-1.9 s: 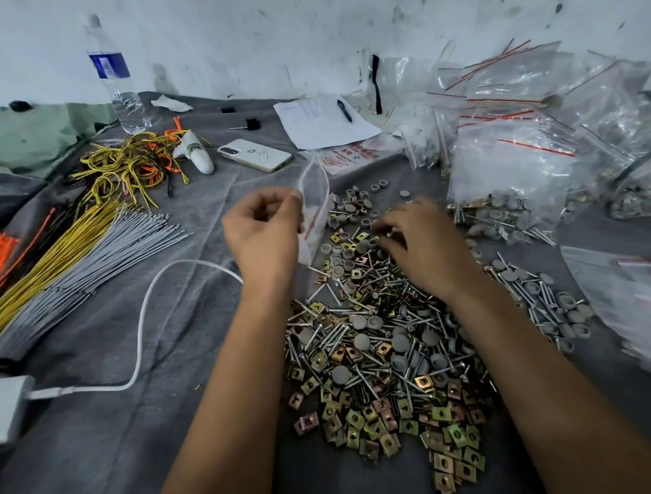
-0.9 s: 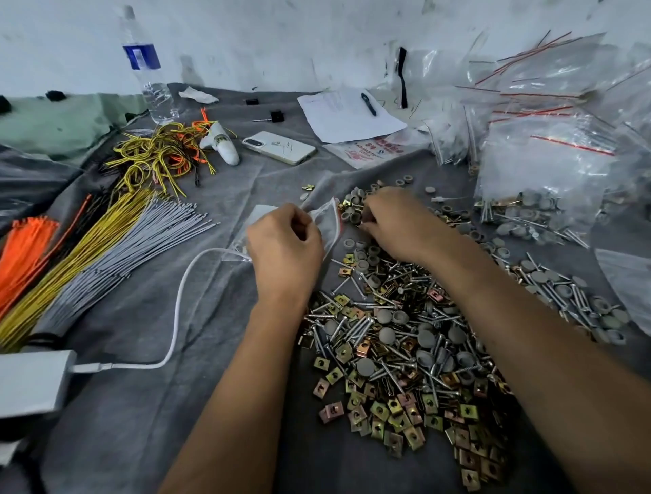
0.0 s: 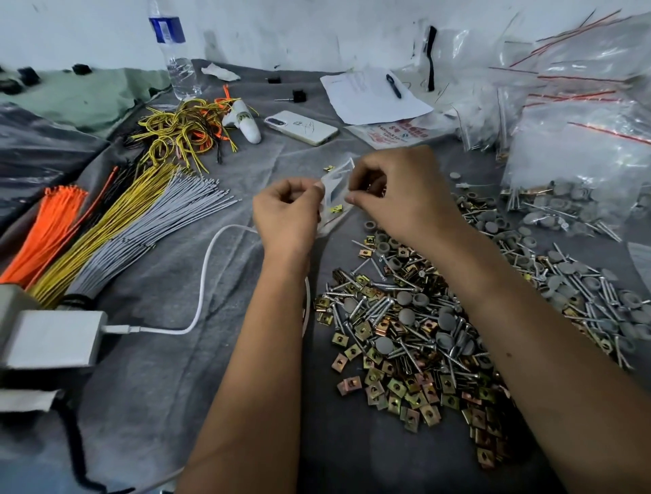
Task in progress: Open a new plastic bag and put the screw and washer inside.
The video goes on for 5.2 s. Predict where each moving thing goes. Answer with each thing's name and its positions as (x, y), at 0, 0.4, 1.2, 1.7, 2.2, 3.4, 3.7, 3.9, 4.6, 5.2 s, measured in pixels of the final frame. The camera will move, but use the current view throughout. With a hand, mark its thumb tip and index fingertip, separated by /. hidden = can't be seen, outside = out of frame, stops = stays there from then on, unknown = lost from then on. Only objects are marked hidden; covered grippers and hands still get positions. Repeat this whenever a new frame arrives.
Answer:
clear zip bag with red strip: (335, 196) (322, 189) (363, 209) (380, 224) (331, 184) (324, 180) (354, 231) (359, 225) (353, 201) (364, 224)
silver screw: hidden hidden (379, 210) (407, 202) (410, 214) hidden hidden hidden hidden hidden
left hand: (317, 189)/(320, 190) (304, 187)/(308, 186) (352, 205)/(355, 205) (371, 212)/(372, 214) (311, 188)/(315, 185) (304, 187)/(308, 179) (356, 211)/(354, 212) (353, 201)/(351, 205) (331, 194)/(332, 195) (363, 205)/(361, 206)
right hand: (342, 199)/(349, 193) (338, 295)/(355, 276) (380, 222)/(381, 208) (402, 206)/(406, 190) (401, 222)/(411, 199) (386, 209)/(378, 192) (375, 219)/(369, 210) (372, 229)/(376, 216) (350, 303)/(354, 293) (378, 224)/(386, 215)

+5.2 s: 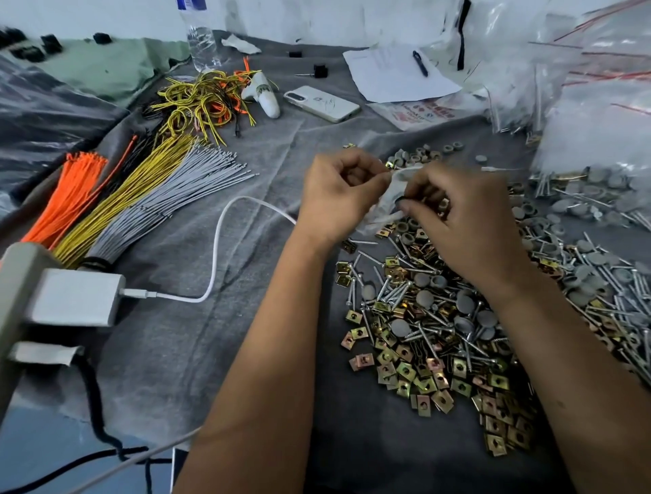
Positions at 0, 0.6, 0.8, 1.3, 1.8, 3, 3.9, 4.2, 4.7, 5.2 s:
clear zip bag with red strip: (384, 202) (363, 160) (354, 155) (335, 143) (346, 151) (380, 164) (412, 175) (406, 176) (415, 171) (411, 173)
left hand: (384, 182)/(383, 183) (340, 160)/(344, 158) (336, 150)/(341, 147) (319, 142)/(320, 138) (328, 150)/(331, 147) (349, 165)/(354, 150) (428, 208)/(411, 218) (418, 201)/(410, 211) (422, 205)/(411, 208) (407, 202)/(409, 209)
right hand: (400, 201)/(409, 193) (373, 239)/(380, 231) (360, 248)/(358, 241) (336, 296)/(335, 283) (346, 287)/(353, 280) (412, 198)/(410, 183) (423, 187)/(436, 174) (423, 187)/(428, 182) (428, 187)/(424, 200) (426, 203)/(423, 191)

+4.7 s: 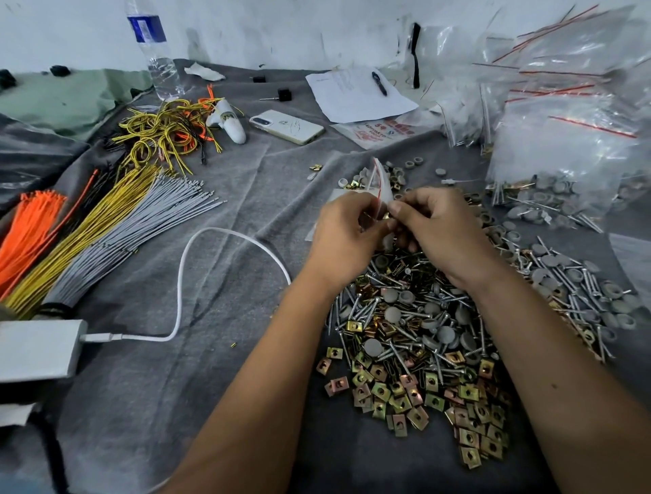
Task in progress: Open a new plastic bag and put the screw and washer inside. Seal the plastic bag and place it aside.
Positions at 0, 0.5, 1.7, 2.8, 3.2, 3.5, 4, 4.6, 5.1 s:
clear zip bag with red strip: (376, 190) (373, 192) (379, 203) (439, 213) (374, 212) (376, 215) (389, 216) (414, 201) (424, 192)
left hand: (386, 222)/(376, 225) (372, 220)/(374, 227) (375, 214)/(386, 218) (429, 218)/(431, 226) (440, 212)/(435, 220) (461, 209)/(455, 209) (497, 222)/(478, 210) (362, 194)/(359, 216) (373, 246)/(367, 219)
right hand: (391, 204)/(387, 217) (390, 221)/(386, 209) (393, 207)/(391, 203) (552, 289)/(554, 286) (459, 214)/(465, 213) (452, 213)/(429, 205) (481, 171)/(458, 191) (484, 165)/(480, 170) (504, 161)/(496, 162)

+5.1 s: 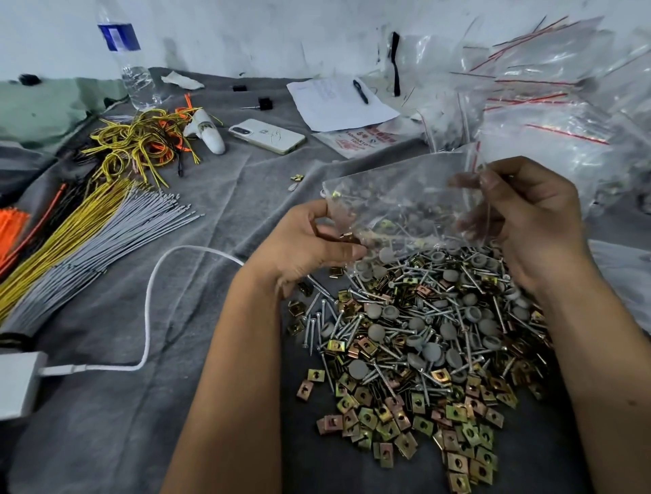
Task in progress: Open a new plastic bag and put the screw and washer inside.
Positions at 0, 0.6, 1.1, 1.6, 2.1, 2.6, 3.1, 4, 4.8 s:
clear zip bag with red strip: (405, 204) (409, 209) (404, 212) (401, 209) (395, 182) (318, 118) (296, 199) (309, 192) (324, 203)
left hand: (356, 259)/(349, 231) (347, 260)/(359, 239) (352, 253)/(356, 238) (346, 249)/(351, 236) (332, 226)/(336, 223) (254, 140)/(257, 164) (358, 214)/(350, 220) (341, 209)/(346, 213) (373, 221)/(381, 224)
right hand: (482, 172)/(475, 173) (476, 183)/(468, 174) (478, 184)/(469, 191) (469, 166)/(457, 187) (417, 129)/(420, 133) (340, 48)/(341, 61) (417, 196)/(411, 192) (401, 239)/(399, 232) (408, 222)/(405, 209)

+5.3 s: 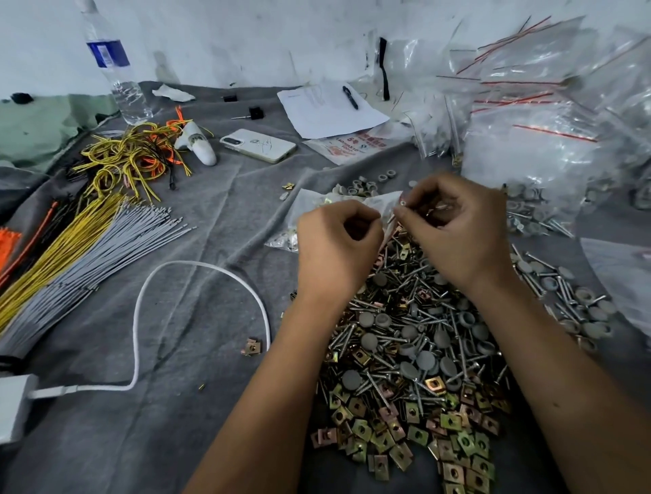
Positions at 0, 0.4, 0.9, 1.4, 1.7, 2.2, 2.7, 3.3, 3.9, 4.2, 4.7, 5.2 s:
clear zip bag with red strip: (331, 209) (355, 207) (370, 208) (363, 203) (371, 207) (378, 208) (358, 198) (366, 206) (368, 207) (378, 212) (377, 215) (368, 209)
left hand: (372, 222)/(380, 224) (363, 217)/(373, 219) (358, 211)/(365, 210) (350, 205)/(356, 201) (359, 216)/(368, 213) (365, 212)/(371, 212) (338, 202)/(344, 197) (349, 205)/(353, 201) (349, 211)/(354, 208) (361, 217)/(367, 216) (363, 213)/(368, 211) (350, 207)/(358, 205)
right hand: (397, 206)/(407, 202) (404, 194)/(409, 186) (402, 207)/(403, 190) (374, 266)/(382, 250) (409, 195)/(407, 185) (393, 214)/(403, 209) (370, 275)/(374, 265) (383, 252)/(387, 247) (397, 232)/(395, 233) (397, 223)/(394, 211) (394, 217)/(391, 204) (382, 278)/(392, 273)

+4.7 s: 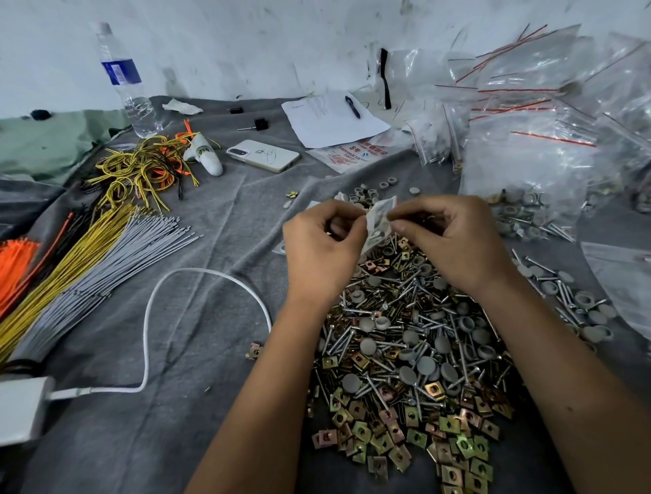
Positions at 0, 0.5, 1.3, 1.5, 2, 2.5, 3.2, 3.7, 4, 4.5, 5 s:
clear zip bag with red strip: (376, 222) (367, 217) (374, 223) (376, 222) (376, 218) (372, 216) (376, 219) (382, 221) (376, 224) (369, 187) (410, 252)
silver screw: hidden hidden (401, 230) (386, 225) hidden hidden hidden hidden hidden hidden hidden
left hand: (362, 220)/(366, 218) (350, 215)/(357, 212) (354, 224)/(361, 223) (359, 225)/(366, 224) (360, 220)/(368, 219) (356, 217)/(362, 216) (369, 227)/(377, 227) (369, 224)/(374, 223) (362, 214)/(366, 214) (289, 176)/(353, 183) (370, 209)/(383, 228)
right hand: (393, 224)/(389, 212) (382, 284)/(391, 278) (404, 238)/(399, 222) (396, 220)/(403, 210) (402, 215)/(400, 201) (388, 265)/(395, 251) (397, 226)/(397, 214) (406, 228)/(394, 207) (397, 224)/(393, 213) (388, 128)/(389, 124) (419, 179)/(413, 167)

